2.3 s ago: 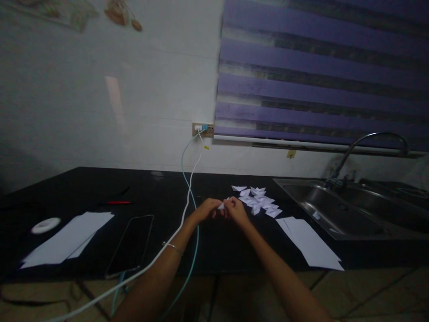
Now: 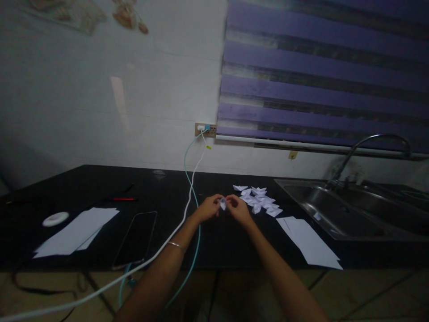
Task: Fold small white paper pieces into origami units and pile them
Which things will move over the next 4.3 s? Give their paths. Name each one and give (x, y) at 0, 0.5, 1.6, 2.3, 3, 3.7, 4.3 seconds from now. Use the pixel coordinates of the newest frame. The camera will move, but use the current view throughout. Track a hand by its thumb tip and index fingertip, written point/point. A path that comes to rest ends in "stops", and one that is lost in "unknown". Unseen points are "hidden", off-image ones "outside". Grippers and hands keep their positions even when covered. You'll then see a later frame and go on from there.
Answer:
left hand: (223, 202)/(225, 201) (225, 197)/(225, 201) (227, 204)/(225, 211) (227, 201)/(224, 213) (225, 200)/(223, 210) (222, 196)/(220, 209) (226, 201)/(223, 211)

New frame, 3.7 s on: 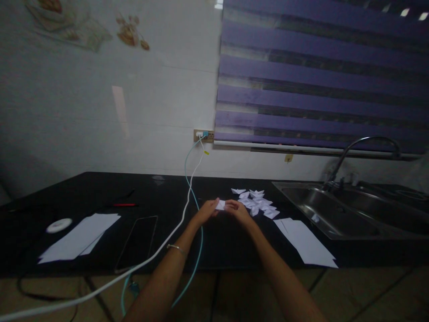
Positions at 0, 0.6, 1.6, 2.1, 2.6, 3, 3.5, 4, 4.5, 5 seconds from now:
left hand: (220, 199)/(219, 212) (224, 204)/(222, 214) (225, 205)/(221, 206) (224, 205)/(221, 200) (223, 206)/(219, 199) (226, 208)/(222, 207) (225, 208)/(222, 213) (225, 210)/(221, 217) (223, 202)/(220, 216) (224, 206)/(223, 209)
right hand: (225, 208)/(224, 205) (226, 205)/(225, 207) (230, 201)/(230, 203) (225, 206)/(225, 203) stops

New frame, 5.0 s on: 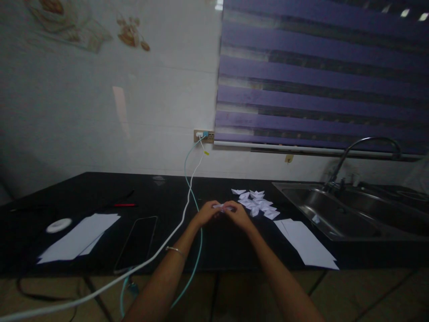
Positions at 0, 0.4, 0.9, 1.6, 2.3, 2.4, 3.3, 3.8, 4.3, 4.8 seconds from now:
small white origami boat: (222, 207) (222, 208) (224, 211) (224, 212) (255, 221) (252, 220) (250, 215) stops
white paper sheet: (308, 244) (308, 244) (308, 244) (308, 244) (308, 244) (308, 244) (308, 244) (308, 244) (298, 236) (296, 238)
right hand: (224, 209)/(223, 208) (225, 208)/(223, 209) (224, 210)/(224, 211) (226, 214)/(226, 214) (261, 225)/(258, 224) (258, 223)/(255, 221) (255, 218)/(254, 217) (295, 229)/(296, 219) (294, 239)/(295, 233) (292, 241)/(293, 235)

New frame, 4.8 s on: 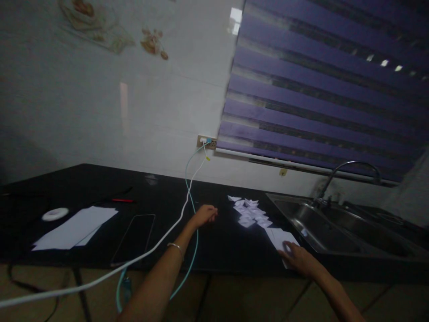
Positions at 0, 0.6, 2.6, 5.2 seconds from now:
white paper sheet: (286, 245) (286, 245) hidden (220, 229)
left hand: (218, 209)/(216, 216) (218, 209)/(217, 216) (211, 198)/(219, 215) unknown

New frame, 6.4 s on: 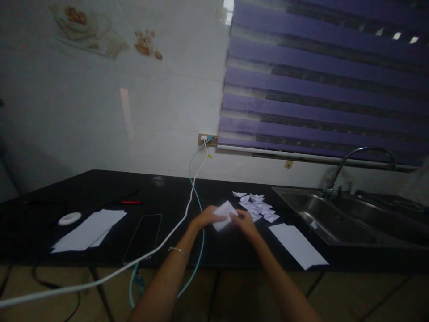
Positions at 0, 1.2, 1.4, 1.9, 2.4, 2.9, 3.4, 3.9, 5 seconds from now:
white paper sheet: (224, 216) (225, 214) (226, 214) (226, 210) (228, 207) (233, 207) (228, 211) stops
left hand: (227, 218)/(227, 218) (226, 216)/(226, 216) (226, 217)/(225, 218) (226, 216)/(225, 215) (227, 215)/(226, 216) (223, 207)/(216, 219) (226, 214)/(222, 224) (227, 215)/(223, 222) (226, 211)/(219, 222)

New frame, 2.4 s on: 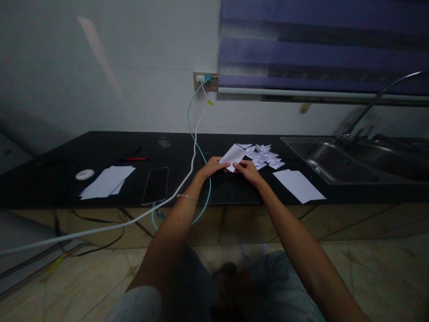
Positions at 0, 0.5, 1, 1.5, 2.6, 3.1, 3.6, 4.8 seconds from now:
white paper sheet: (233, 157) (237, 157) (232, 161) (230, 159) (229, 160) (228, 165) (228, 166) (230, 163)
left hand: (231, 165)/(230, 166) (228, 157)/(221, 168) (231, 163)/(227, 172) (231, 164)/(228, 171) (230, 160)/(224, 171) (230, 163)/(227, 171) (226, 155)/(225, 166) (228, 161)/(228, 165)

